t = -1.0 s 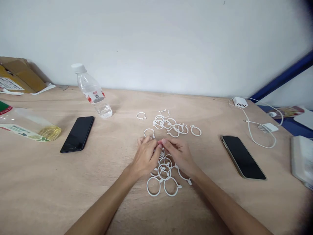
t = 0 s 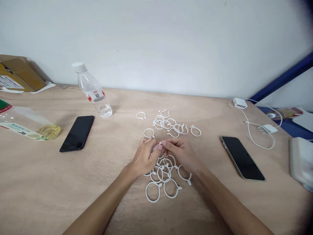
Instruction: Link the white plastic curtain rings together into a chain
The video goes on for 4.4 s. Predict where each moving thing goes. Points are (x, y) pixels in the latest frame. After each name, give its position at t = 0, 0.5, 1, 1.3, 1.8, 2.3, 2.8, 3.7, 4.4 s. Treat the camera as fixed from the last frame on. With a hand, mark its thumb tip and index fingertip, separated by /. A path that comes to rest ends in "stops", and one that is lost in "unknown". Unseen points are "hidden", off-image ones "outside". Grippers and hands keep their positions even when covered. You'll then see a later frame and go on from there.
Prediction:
white plastic curtain ring: (149, 133) (149, 133) (150, 135) (158, 151) (151, 148) (150, 141) (147, 144) hidden hidden
white plastic curtain ring: (141, 116) (141, 116) (141, 116) (141, 116) (141, 116) (141, 116) (143, 124) (157, 153) hidden
left hand: (161, 144)/(160, 154) (167, 155)/(164, 149) (147, 136)/(147, 135) (164, 151)/(158, 153) (158, 144)/(153, 152) (155, 140)/(149, 146) (152, 139)/(146, 140) (161, 149)/(154, 155) (155, 140)/(151, 131)
right hand: (162, 142)/(159, 149) (155, 134)/(156, 138) (154, 138)/(154, 140) (163, 146)/(164, 150) (157, 143)/(157, 148) (148, 123)/(150, 127) (147, 127)/(148, 127) (163, 147)/(164, 155) (159, 130)/(158, 131)

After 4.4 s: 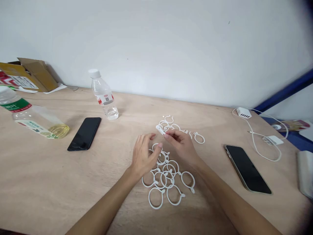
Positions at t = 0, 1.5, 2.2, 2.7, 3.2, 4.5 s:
white plastic curtain ring: (161, 130) (161, 155) hidden hidden hidden hidden
white plastic curtain ring: hidden hidden (165, 143) (162, 142) (159, 141) (160, 150)
white plastic curtain ring: hidden hidden (165, 138) (151, 134) stops
left hand: (159, 144)/(157, 135) (168, 159)/(165, 147) (161, 146)/(162, 141) (154, 141)/(155, 142) (154, 141)/(160, 148) (164, 152)/(161, 150)
right hand: (165, 135)/(163, 136) (171, 131)/(169, 132) (167, 134)/(170, 142) unknown

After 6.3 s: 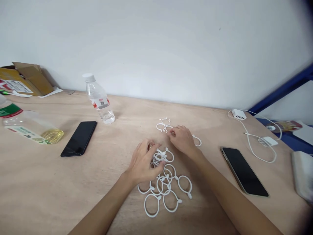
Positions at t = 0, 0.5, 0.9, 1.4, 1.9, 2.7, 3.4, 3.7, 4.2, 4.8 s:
white plastic curtain ring: hidden (158, 147) (158, 155) (155, 152) (154, 155) (156, 155) (157, 153) (155, 154) (156, 153) hidden
white plastic curtain ring: (161, 127) (161, 127) (161, 127) (161, 127) (161, 127) (161, 127) (161, 127) (161, 127) (161, 127) (156, 151)
left hand: (162, 161)/(162, 145) (159, 153)/(158, 142) (164, 160)/(163, 156) (154, 150)/(152, 159) (158, 152)/(156, 156) (158, 157)/(156, 160) (158, 152)/(155, 159) (158, 153)/(151, 159) (159, 154)/(155, 154) (160, 152)/(157, 145)
right hand: (170, 133)/(170, 133) (168, 144)/(161, 145) (165, 149)/(162, 147) (162, 150)/(156, 149) (160, 151)/(158, 150) (158, 151)/(155, 155) (161, 144)/(159, 152) (158, 150)/(157, 153) (161, 132)/(163, 134) (164, 151)/(163, 154)

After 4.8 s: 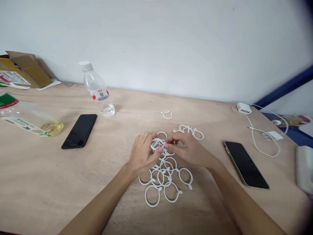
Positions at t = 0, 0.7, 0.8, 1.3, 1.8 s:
white plastic curtain ring: (167, 115) (167, 115) (167, 115) (159, 127) (154, 145)
left hand: (161, 145)/(158, 139) (160, 147)/(152, 153) (161, 146)/(154, 151) (150, 137)/(156, 136) (158, 143)/(157, 152)
right hand: (165, 144)/(164, 147) (161, 141)/(164, 149) (164, 131)/(164, 136) (164, 134)/(160, 134) (159, 153)/(153, 160)

